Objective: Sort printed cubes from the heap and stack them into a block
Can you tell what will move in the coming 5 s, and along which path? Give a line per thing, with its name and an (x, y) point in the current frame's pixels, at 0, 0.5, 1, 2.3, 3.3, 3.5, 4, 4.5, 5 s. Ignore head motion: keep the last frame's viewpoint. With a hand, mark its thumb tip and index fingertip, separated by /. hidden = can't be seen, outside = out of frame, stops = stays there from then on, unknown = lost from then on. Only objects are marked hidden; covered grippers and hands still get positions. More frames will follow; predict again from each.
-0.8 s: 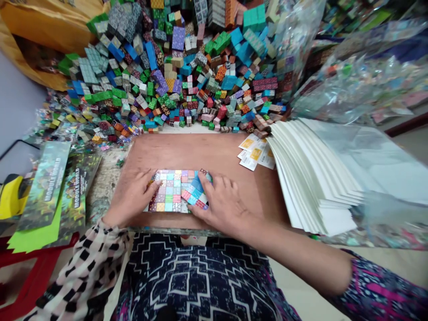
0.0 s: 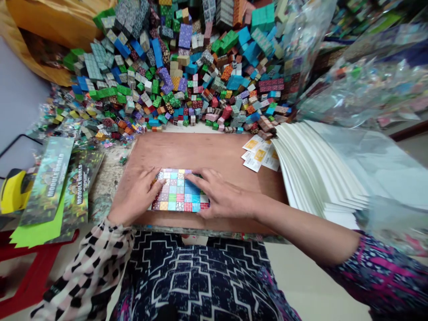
left hand: (163, 179)/(162, 169) (163, 178)/(162, 169) (162, 178)/(161, 169) (164, 186)/(166, 172) (164, 186)/(167, 172) (165, 186)/(167, 172) (175, 197)/(178, 176) (192, 210)/(196, 189) (191, 208)/(196, 187)
right hand: (199, 212)/(183, 177) (190, 217)/(183, 171) (184, 214)/(175, 175) (196, 217)/(190, 174) (187, 213)/(183, 175) (185, 211)/(182, 176) (209, 183)/(204, 159) (202, 195)/(200, 176) (187, 208)/(192, 182)

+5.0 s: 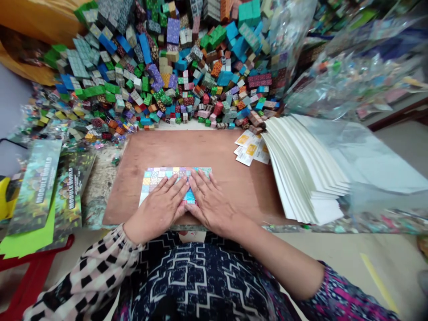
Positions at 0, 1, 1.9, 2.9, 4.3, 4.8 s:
left hand: (187, 206)/(191, 185) (149, 189)/(147, 171) (144, 143)/(142, 137) (147, 108)/(146, 101) (175, 146)/(174, 132) (173, 144)/(173, 132)
right hand: (183, 206)/(187, 180) (180, 206)/(174, 187) (185, 172)/(180, 157) (199, 70)/(200, 51) (208, 79)/(207, 62) (241, 48)/(241, 26)

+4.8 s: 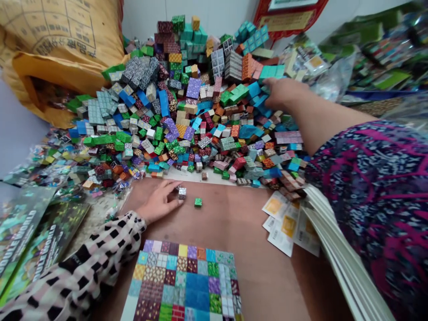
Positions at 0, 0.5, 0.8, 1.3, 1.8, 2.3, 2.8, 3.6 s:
pale teal cube block: hidden hidden (183, 224) (181, 224) (180, 219) (179, 220) (172, 226) (177, 216)
white speckled cube: (182, 193) (181, 192) (177, 192) (167, 200) stops
left hand: (180, 200)/(182, 183) (180, 197)/(183, 186) (174, 198)/(176, 193) (160, 205)/(164, 188) (149, 218)/(153, 205) (146, 226)/(152, 215) (159, 226)/(163, 214) (156, 202)/(160, 198)

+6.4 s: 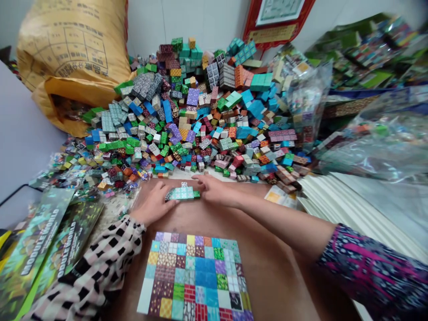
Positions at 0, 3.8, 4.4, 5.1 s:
left hand: (176, 199)/(177, 189) (192, 220)/(205, 207) (191, 219)/(202, 210) (173, 196)/(177, 184)
right hand: (204, 191)/(191, 177) (204, 221)/(191, 204) (206, 219)/(192, 202) (206, 218)/(199, 204)

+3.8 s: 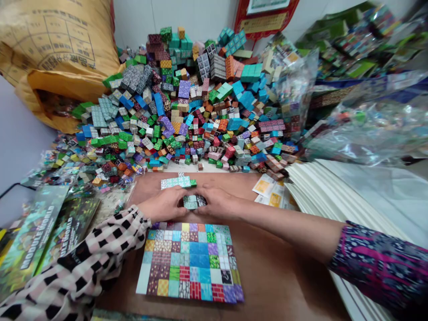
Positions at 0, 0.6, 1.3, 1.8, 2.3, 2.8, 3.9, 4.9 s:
left hand: (186, 209)/(199, 196) (186, 208)/(196, 200) (167, 187)/(171, 176) (182, 209)/(193, 201) (188, 211)/(187, 201) (188, 211)/(191, 199) (187, 207)/(190, 202) (186, 209)/(188, 203)
right hand: (198, 210)/(185, 194) (200, 207)/(186, 192) (200, 207)/(193, 195) (195, 209)/(184, 195) (196, 211)/(186, 197) (192, 214)/(181, 196) (201, 202)/(194, 192) (216, 168)/(218, 165)

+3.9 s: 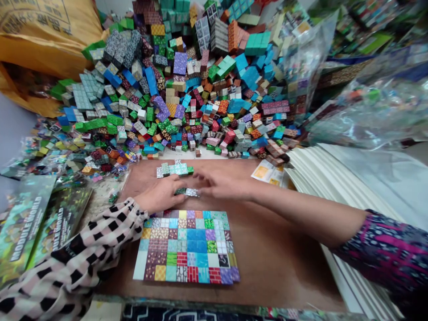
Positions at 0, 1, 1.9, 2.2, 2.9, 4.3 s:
red brick-print cube pair: hidden (218, 149) (201, 192) stops
dark patterned cube pair: hidden hidden hidden hidden (194, 146) (213, 192)
right hand: (198, 190)/(191, 179) (214, 154)/(217, 151) (196, 173)/(198, 174) (196, 152)/(203, 150) (193, 146)/(194, 147) (210, 198)/(204, 188)

